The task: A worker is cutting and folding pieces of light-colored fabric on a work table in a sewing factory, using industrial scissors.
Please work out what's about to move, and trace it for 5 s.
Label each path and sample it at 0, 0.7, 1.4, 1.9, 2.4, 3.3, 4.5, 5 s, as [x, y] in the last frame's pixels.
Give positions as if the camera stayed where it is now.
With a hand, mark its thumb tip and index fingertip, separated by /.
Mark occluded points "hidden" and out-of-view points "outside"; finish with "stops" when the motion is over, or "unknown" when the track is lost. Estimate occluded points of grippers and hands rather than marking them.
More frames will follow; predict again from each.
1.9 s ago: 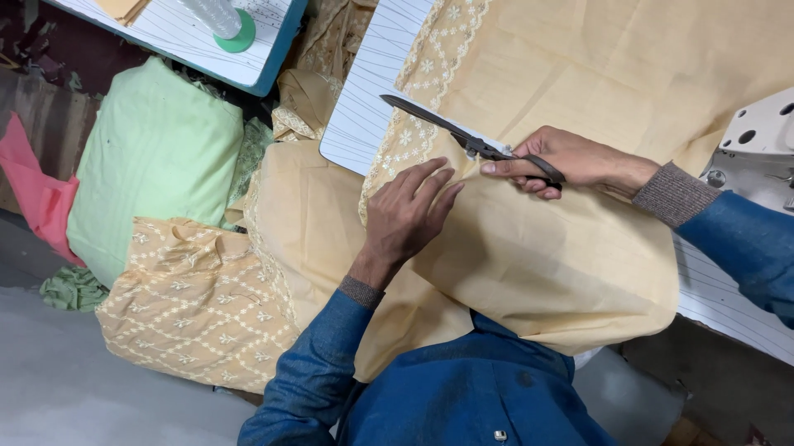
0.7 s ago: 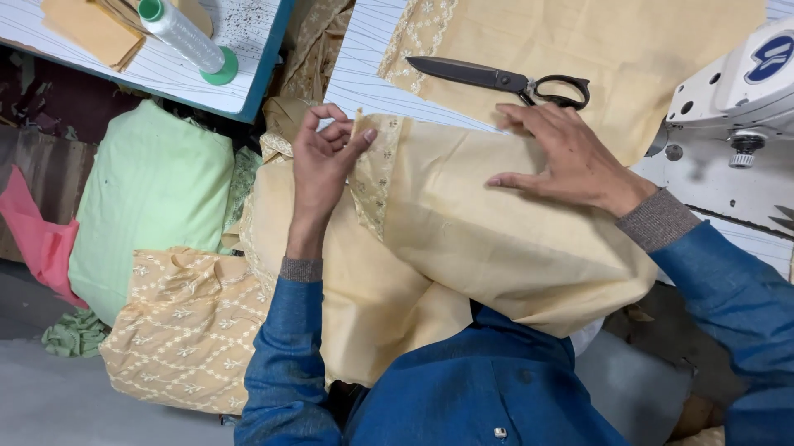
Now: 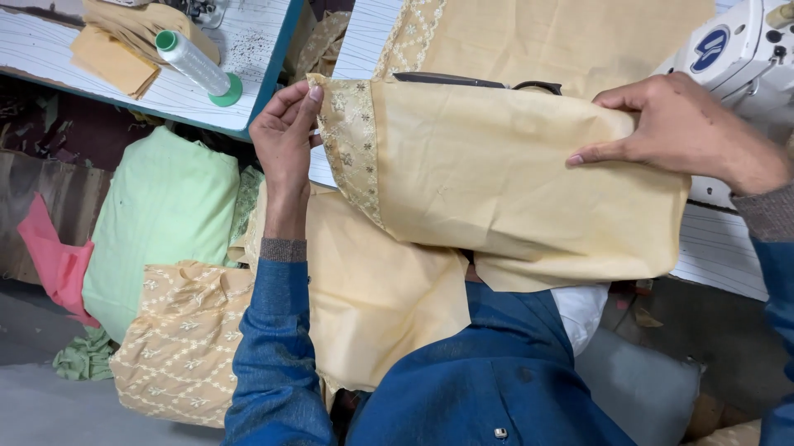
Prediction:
large black tailor scissors: [490, 84] [490, 84] [490, 84] [490, 84] [504, 79] [702, 190] [747, 170] [747, 170]
beige lace-trimmed fabric panel: [502, 180] [412, 240] [353, 382] [348, 293] [375, 303] stops
beige lace-trimmed fabric panel: [546, 35] [546, 35] [546, 35] [546, 35] [550, 28] [490, 170] [497, 223] [464, 195]
beige lace-trimmed fabric panel: hidden hidden hidden hidden hidden outside [487, 23] [501, 18]
left hand: [318, 90]/[313, 86] outside outside [205, 223]/[187, 216] [436, 17]/outside [470, 88]/[457, 47] [420, 40]/[405, 58] [421, 21]/[425, 3]
right hand: [569, 163]/[605, 151] [645, 106]/[664, 85] [511, 229]/[497, 200] [438, 190]/[435, 178] [513, 90]/[525, 83] [712, 212]/[729, 186] [559, 100]/[544, 106] [478, 26]/[474, 10]

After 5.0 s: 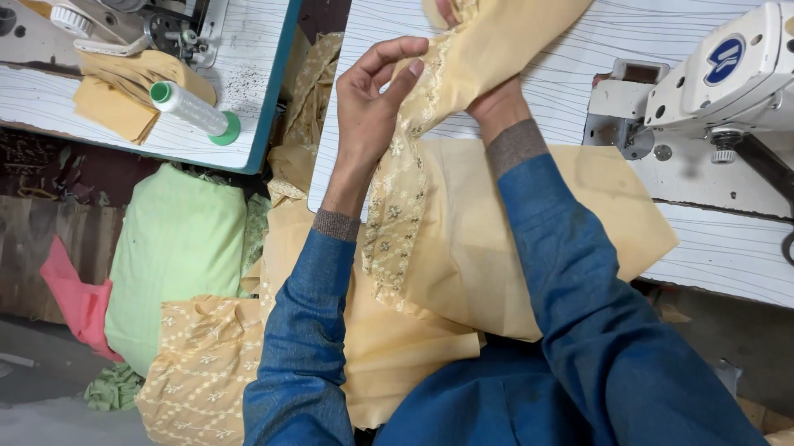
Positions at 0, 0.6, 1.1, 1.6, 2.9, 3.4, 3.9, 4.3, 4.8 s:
large black tailor scissors: [772, 168] [772, 168] [772, 168] [772, 168] [772, 168] [724, 196] [676, 223] [547, 203] [480, 198]
beige lace-trimmed fabric panel: [478, 235] [499, 225] [508, 256] [512, 262] [534, 271] [534, 271] [538, 268] [523, 265] [515, 258]
beige lace-trimmed fabric panel: [502, 43] [506, 47] [528, 82] [521, 116] stops
left hand: [420, 64]/[422, 46] [381, 84]/[369, 57] [440, 173]/[424, 132] [441, 193]/[406, 138] [441, 228]/[432, 212] [444, 222]/[444, 219] [436, 224]/[443, 220] [438, 227]/[435, 214] [432, 223]/[427, 208]
right hand: [478, 46]/[473, 31] outside [506, 230]/[527, 192] [495, 225]/[517, 166] unknown

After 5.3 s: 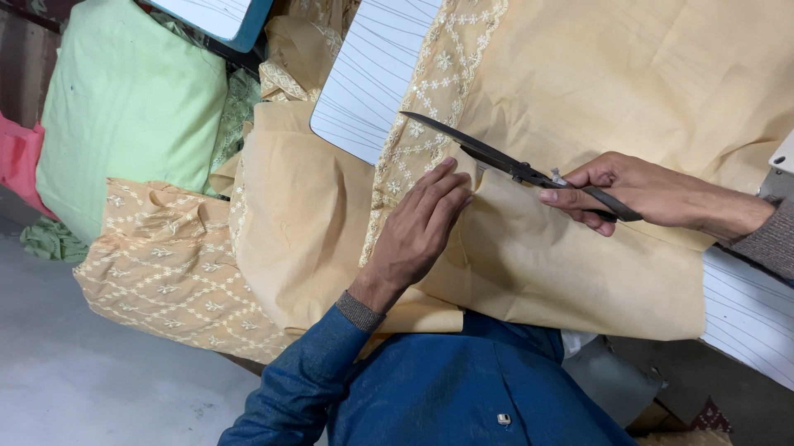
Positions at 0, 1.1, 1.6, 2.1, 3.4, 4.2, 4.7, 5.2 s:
large black tailor scissors: [521, 171] [509, 167] [508, 168] [505, 169] [752, 239] [787, 267] stops
beige lace-trimmed fabric panel: [546, 263] [549, 262] [548, 263] [547, 266] [558, 268] [577, 297] [505, 273] [341, 417]
left hand: [466, 203]/[465, 186] [467, 205]/[466, 187] [466, 205]/[465, 188] [464, 206]/[463, 188] [471, 201]/[461, 174] [432, 213]/[409, 224] [141, 297]/[123, 262] [9, 269]/outside
right hand: [537, 201]/[595, 223] [523, 198]/[578, 221] [518, 196]/[585, 220] [519, 201]/[573, 221] [745, 282]/outside [605, 316]/[658, 192] outside [567, 395]/[558, 341]

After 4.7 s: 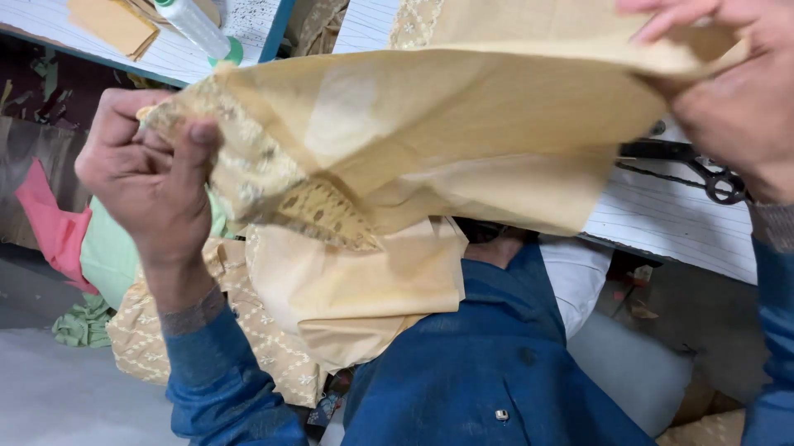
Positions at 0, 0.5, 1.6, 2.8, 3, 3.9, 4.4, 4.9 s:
beige lace-trimmed fabric panel: [428, 136] [339, 300] [393, 265] stops
beige lace-trimmed fabric panel: [521, 22] [521, 22] [523, 76] [503, 108] [492, 112] [507, 127] [500, 175] [485, 163]
beige lace-trimmed fabric panel: hidden hidden hidden hidden hidden hidden [458, 31] [466, 11]
left hand: [200, 119]/[188, 119] [99, 205]/[92, 195] [461, 129]/[456, 91] [442, 170]/[426, 97] [427, 121]/[416, 96] [463, 76]/[453, 18] [442, 194]/[427, 157] [453, 89]/[434, 39]
right hand: [641, 84]/[630, 53] [510, 241]/[497, 210] [534, 172]/[546, 162] [569, 162]/[586, 134] [505, 186]/[531, 137] [514, 120]/[538, 63] [518, 245]/[530, 194] [522, 8]/[518, 12]

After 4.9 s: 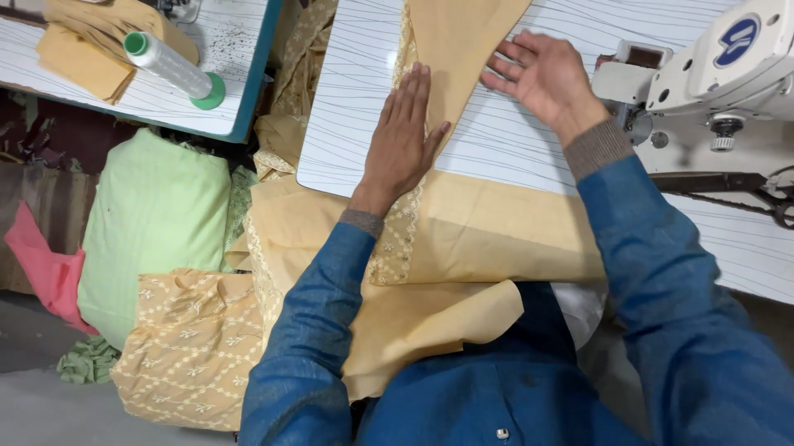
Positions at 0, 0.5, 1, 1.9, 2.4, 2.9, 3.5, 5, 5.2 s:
large black tailor scissors: [738, 182] [738, 182] [738, 182] [738, 182] [743, 183] [666, 166] [547, 139] [426, 115] [420, 112]
beige lace-trimmed fabric panel: [496, 229] [496, 229] [496, 229] [514, 202] [529, 206] [529, 206] [509, 199] [476, 182] [477, 183]
beige lace-trimmed fabric panel: [459, 43] [478, 40] [516, 59] [530, 57] stops
left hand: [449, 122]/[427, 71] [453, 123]/[423, 68] [434, 110]/[408, 54] [462, 160]/[439, 93] [466, 182]/[446, 116] [467, 184]/[446, 127] [428, 158]/[421, 157] [402, 146]/[399, 139] [401, 146]/[399, 139]
right hand: [517, 36]/[513, 39] outside [551, 50]/[578, 50] [591, 179]/[594, 161] outside/[792, 180] unknown

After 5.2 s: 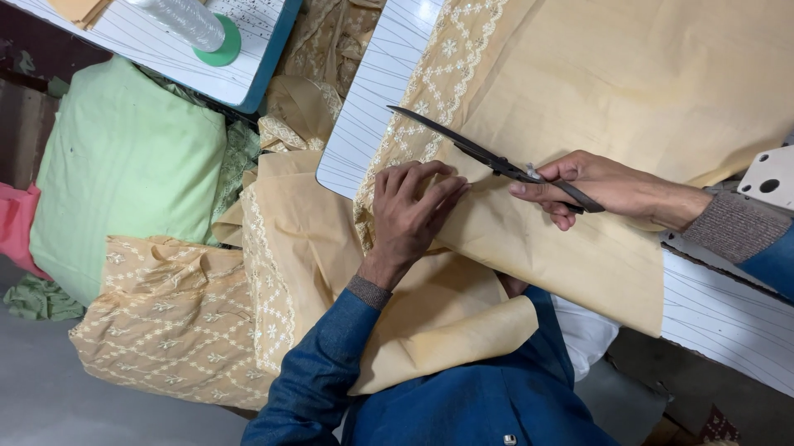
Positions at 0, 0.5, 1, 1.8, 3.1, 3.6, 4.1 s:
large black tailor scissors: [501, 165] [495, 161] [495, 161] [576, 152] [610, 230] stops
beige lace-trimmed fabric panel: [533, 244] [532, 245] [533, 246] [535, 244] outside [443, 399] [422, 362]
left hand: [459, 188]/[459, 180] [460, 188]/[459, 179] [459, 188]/[459, 179] [460, 190]/[454, 181] outside [240, 326]/[204, 319] [340, 240]/[322, 207]
right hand: [510, 192]/[553, 218] [500, 184]/[554, 204] [504, 189]/[532, 207] [569, 189]/[609, 187] outside [515, 331]/[526, 322] [564, 222]/[588, 200]

